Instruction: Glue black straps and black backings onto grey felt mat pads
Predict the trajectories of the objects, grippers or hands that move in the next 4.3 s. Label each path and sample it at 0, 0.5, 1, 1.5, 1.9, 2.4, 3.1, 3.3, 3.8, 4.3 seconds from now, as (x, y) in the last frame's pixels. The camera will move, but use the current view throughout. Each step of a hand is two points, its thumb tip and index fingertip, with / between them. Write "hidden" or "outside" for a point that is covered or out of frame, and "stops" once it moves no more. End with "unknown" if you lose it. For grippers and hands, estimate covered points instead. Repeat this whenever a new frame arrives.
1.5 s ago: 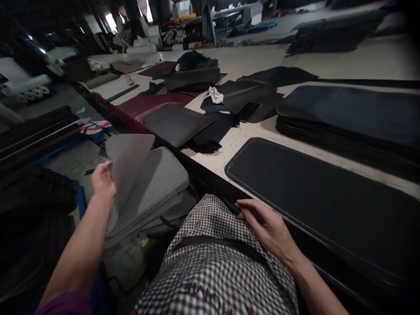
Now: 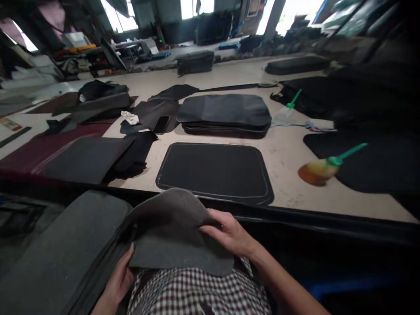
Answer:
grey felt mat pad: (178, 234) (196, 208) (218, 166) (216, 168) (214, 168) (213, 167) (216, 170) (218, 170) (218, 172) (214, 171)
left hand: (135, 248)/(137, 247) (135, 206)/(123, 191) (170, 164)/(167, 155) (174, 170)/(170, 158) (173, 173)/(170, 161) (173, 173)/(171, 162) (171, 174)/(171, 164) (170, 174)/(170, 165) (170, 175)/(169, 166) (176, 168)/(172, 155)
right hand: (201, 227)/(201, 228) (258, 197)/(253, 191) (270, 170)/(272, 165) (261, 176)/(266, 163) (257, 179)/(261, 166) (254, 179)/(257, 166) (251, 181)/(254, 169) (251, 183)/(254, 170) (250, 183)/(255, 171) (252, 181)/(252, 169)

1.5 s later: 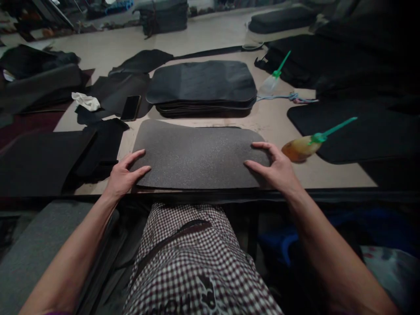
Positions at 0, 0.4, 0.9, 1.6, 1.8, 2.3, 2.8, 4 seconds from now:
left hand: (150, 167)/(144, 152) (150, 171)/(145, 156) (150, 171)/(147, 157) (149, 171)/(148, 159) (148, 171)/(147, 160) (148, 172)/(146, 161) (153, 164)/(146, 148) (192, 167)/(191, 150)
right hand: (248, 162)/(252, 146) (243, 164)/(247, 149) (240, 165)/(243, 150) (237, 168)/(240, 153) (237, 169)/(240, 154) (236, 170)/(241, 154) (239, 166)/(238, 153) (205, 146)/(220, 132)

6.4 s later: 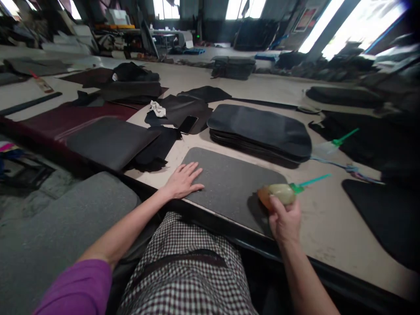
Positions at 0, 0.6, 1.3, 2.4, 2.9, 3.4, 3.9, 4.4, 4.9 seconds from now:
amber glue bottle with green nozzle: hidden (239, 188) (216, 170) (215, 151) (210, 162) (204, 175) (216, 149) (237, 151) (294, 171)
left hand: (202, 186)/(202, 170) (221, 198)/(223, 185) (220, 193)/(220, 178) (220, 193)/(218, 174) (220, 194)/(217, 178) (220, 195)/(217, 184) (222, 193)/(220, 174) stops

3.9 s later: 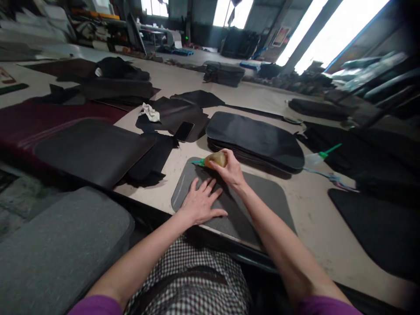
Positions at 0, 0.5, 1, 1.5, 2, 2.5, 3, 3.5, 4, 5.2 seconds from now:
amber glue bottle with green nozzle: (216, 160) (236, 162) (285, 182) (330, 208) (331, 236) (346, 277) (289, 247) (206, 203) (252, 218) hidden
left hand: (228, 213)/(223, 189) (227, 212)/(223, 190) (224, 210)/(223, 190) (223, 210)/(222, 190) (222, 208)/(221, 190) (221, 208)/(221, 190) (215, 188)/(216, 176) (184, 199)/(188, 192) (183, 199)/(186, 191) (168, 171)/(171, 167)
right hand: (211, 162)/(219, 153) (235, 165)/(243, 157) (292, 185)/(303, 179) (347, 214)/(365, 212) (360, 251)/(378, 250) (391, 306)/(399, 295) (321, 272)/(321, 259) (211, 223)/(220, 208) (268, 243)/(275, 226) unknown

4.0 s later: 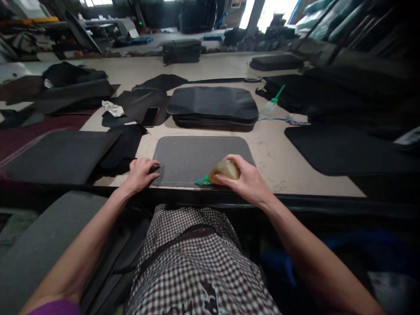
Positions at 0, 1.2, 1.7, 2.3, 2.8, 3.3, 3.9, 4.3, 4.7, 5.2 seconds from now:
amber glue bottle with green nozzle: (224, 172) hidden hidden (297, 164) stops
black fabric strap: hidden hidden hidden (125, 120) (217, 167) (229, 171) (234, 160) (234, 159) (232, 158) (230, 160)
left hand: (158, 173)/(159, 166) (135, 153)/(138, 149) (133, 149)/(135, 151) (119, 106)/(118, 112) (199, 147)/(206, 162) (219, 146)/(212, 152) (221, 138)/(219, 137) (222, 136)/(220, 136) (222, 137)/(222, 135) (224, 142)/(223, 140)

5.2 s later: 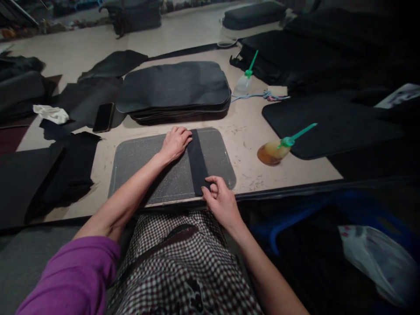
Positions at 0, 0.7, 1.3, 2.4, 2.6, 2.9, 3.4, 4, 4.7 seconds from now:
black fabric strap: hidden hidden hidden (68, 181) (105, 223) (113, 185) (135, 174) (137, 174) (138, 171)
left hand: (192, 139)/(192, 135) (186, 134)/(185, 131) (82, 183)/(81, 189) (52, 200)/(55, 190) (80, 230)/(95, 216) (80, 172)/(98, 172) (130, 141)/(129, 142) (136, 141)/(134, 142) (140, 139)/(138, 140)
right hand: (205, 188)/(206, 182) (202, 192)/(201, 189) (195, 196)/(192, 185) (134, 204)/(115, 185) (133, 210)/(109, 203) (140, 203)/(134, 206) (139, 192)/(139, 177) (135, 190)/(137, 179) (135, 193)/(135, 188)

